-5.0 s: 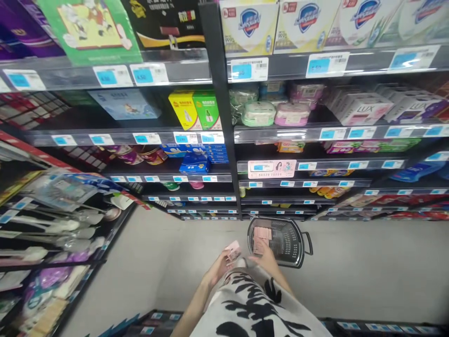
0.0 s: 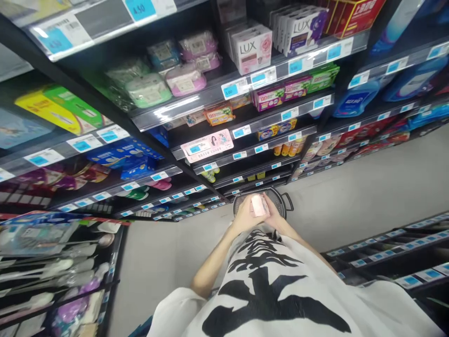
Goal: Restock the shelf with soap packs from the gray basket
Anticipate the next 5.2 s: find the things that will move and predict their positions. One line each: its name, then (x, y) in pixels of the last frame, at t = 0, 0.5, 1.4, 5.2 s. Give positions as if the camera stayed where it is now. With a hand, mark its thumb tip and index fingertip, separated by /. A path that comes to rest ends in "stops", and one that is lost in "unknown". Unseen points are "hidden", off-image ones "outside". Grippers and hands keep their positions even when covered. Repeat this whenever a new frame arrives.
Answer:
pink soap pack: (258, 205) (258, 205) (251, 219) hidden
left hand: (268, 216)/(261, 195) (256, 221)/(246, 202) (254, 235)/(255, 219) (246, 245)/(244, 249)
right hand: (262, 190)/(256, 198) (271, 198)/(262, 199) (252, 215)/(249, 210) (249, 232)/(249, 229)

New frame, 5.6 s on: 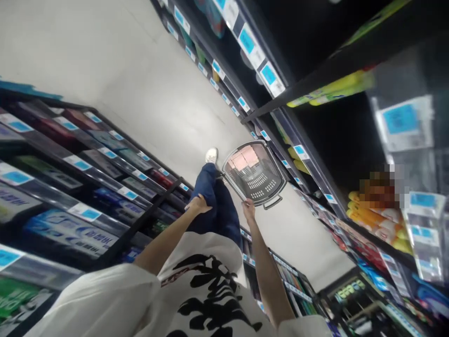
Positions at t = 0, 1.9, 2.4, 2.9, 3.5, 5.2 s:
pink soap pack: hidden hidden (239, 192) (235, 210) (228, 191) hidden
left hand: (214, 206)/(201, 193) (216, 189)/(210, 180) (217, 204)/(214, 191) (224, 215)/(238, 203) (234, 207)/(231, 190) (199, 246)/(213, 236)

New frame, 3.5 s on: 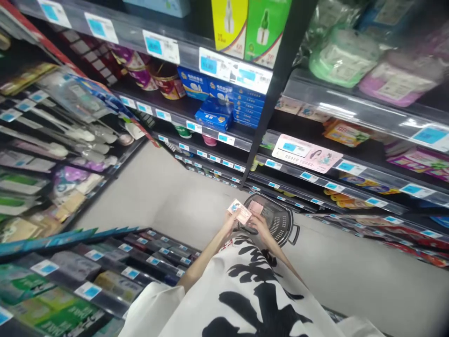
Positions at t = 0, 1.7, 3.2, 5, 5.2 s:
pink soap pack: (239, 212) (286, 114) (284, 111) stops
left hand: (240, 209)/(240, 210) (237, 235)/(241, 233) unknown
right hand: (250, 216)/(249, 214) (284, 105)/(294, 104) (288, 238)/(286, 232) (245, 224)/(241, 222) (249, 224)/(243, 222)

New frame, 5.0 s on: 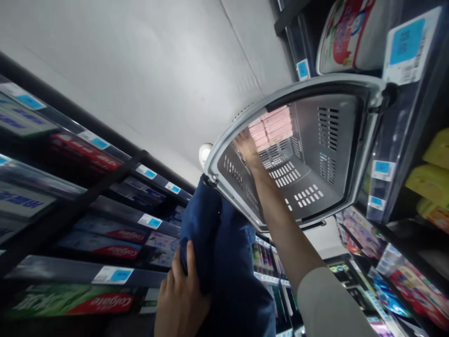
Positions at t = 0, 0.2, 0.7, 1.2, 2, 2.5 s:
pink soap pack: (244, 142) (244, 143) (286, 248) hidden hidden hidden
left hand: (199, 277)/(188, 243) (201, 282)/(193, 245) outside/(208, 293) unknown
right hand: (233, 146)/(225, 135) (240, 156)/(229, 142) outside/(315, 283) unknown

